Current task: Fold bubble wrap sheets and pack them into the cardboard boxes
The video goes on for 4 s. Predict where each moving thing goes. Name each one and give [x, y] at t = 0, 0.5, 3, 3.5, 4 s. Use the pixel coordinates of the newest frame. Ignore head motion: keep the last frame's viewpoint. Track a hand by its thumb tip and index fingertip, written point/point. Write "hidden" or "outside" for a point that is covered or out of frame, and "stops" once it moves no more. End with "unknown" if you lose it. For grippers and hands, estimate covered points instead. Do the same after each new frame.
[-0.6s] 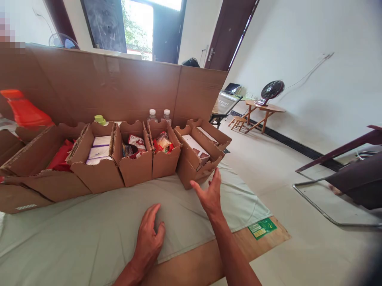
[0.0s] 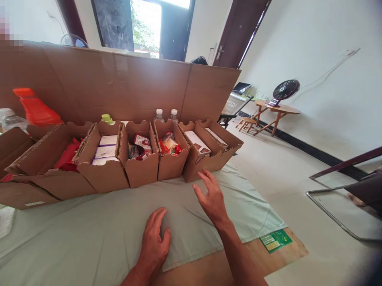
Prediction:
left hand: [163, 228]/[166, 210] [151, 219]/[147, 201] outside outside outside
right hand: [196, 184]/[196, 172] [184, 180]/[185, 188] unknown

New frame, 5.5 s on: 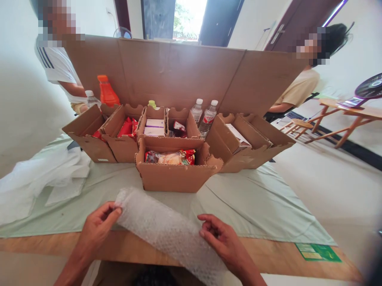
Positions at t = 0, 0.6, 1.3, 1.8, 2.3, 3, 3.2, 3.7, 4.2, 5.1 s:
long narrow bubble wrap sheet: [167, 230] [152, 213] [151, 214] [131, 222] [128, 215] [125, 206] [123, 207] [125, 210] [127, 216] [124, 233]
left hand: [124, 207]/[124, 211] [110, 214]/[112, 203] [105, 198]/[105, 200] [106, 221]/[116, 210] [120, 265]/[128, 260] [115, 240]/[114, 221] [115, 252]/[116, 233] [112, 242]/[115, 233] [112, 239]/[115, 230] [112, 246]/[116, 233]
right hand: [200, 227]/[195, 219] [195, 229]/[189, 223] [203, 248]/[189, 246] unknown

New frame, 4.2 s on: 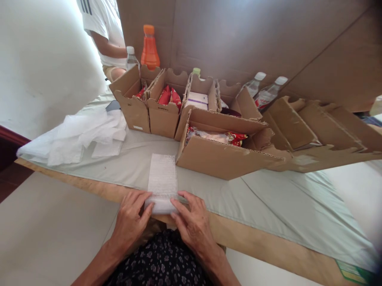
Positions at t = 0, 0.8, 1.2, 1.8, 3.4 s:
long narrow bubble wrap sheet: [163, 187] [161, 200] [160, 191] [177, 221] [241, 166]
left hand: [150, 202]/[153, 196] [150, 208]/[154, 199] [142, 201]/[137, 190] [176, 220]/[165, 189] [199, 165]/[221, 162]
right hand: [175, 211]/[168, 201] [174, 210]/[168, 200] [172, 203]/[165, 193] [191, 250]/[182, 200] [254, 159]/[249, 163]

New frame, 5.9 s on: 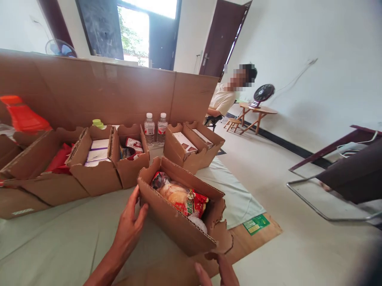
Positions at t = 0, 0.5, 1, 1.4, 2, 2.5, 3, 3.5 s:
cardboard box with red and yellow snack bag: [182, 205] [184, 197] [173, 177] [165, 156] [166, 155] [165, 151] stops
cardboard box with dark red pouch: [131, 155] [131, 155] [131, 155] [131, 155] [131, 155] [131, 155] [129, 151] [128, 170]
left hand: [146, 204]/[140, 187] [161, 205]/[153, 187] [160, 198]/[157, 181] [162, 199]/[154, 183] [159, 181]/[155, 175] [138, 207]/[141, 200] [111, 241]/[118, 230] [102, 241]/[108, 231]

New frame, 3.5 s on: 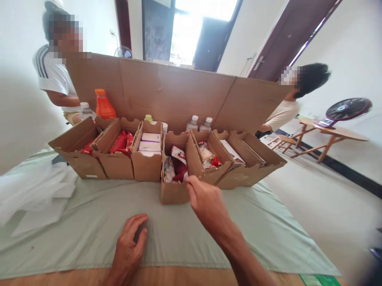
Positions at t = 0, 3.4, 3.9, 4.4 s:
cardboard box with dark red pouch: [177, 169] [178, 192] stops
wide bubble wrap sheet: hidden outside [128, 261] [163, 276]
left hand: [143, 226]/[148, 219] [50, 185]/[52, 171] outside outside/[140, 272]

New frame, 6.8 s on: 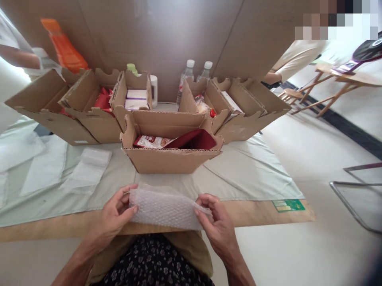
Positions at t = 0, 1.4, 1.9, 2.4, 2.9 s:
wide bubble wrap sheet: [167, 209] [142, 216] [140, 209] [140, 205] [137, 201]
left hand: [136, 203]/[138, 190] [130, 241]/[139, 238] [130, 226]/[132, 229] [132, 238]/[136, 222] [124, 214]/[125, 205]
right hand: [199, 207]/[198, 199] [164, 252]/[152, 238] [157, 223]/[154, 215] [154, 224]/[145, 221] [153, 213]/[144, 208]

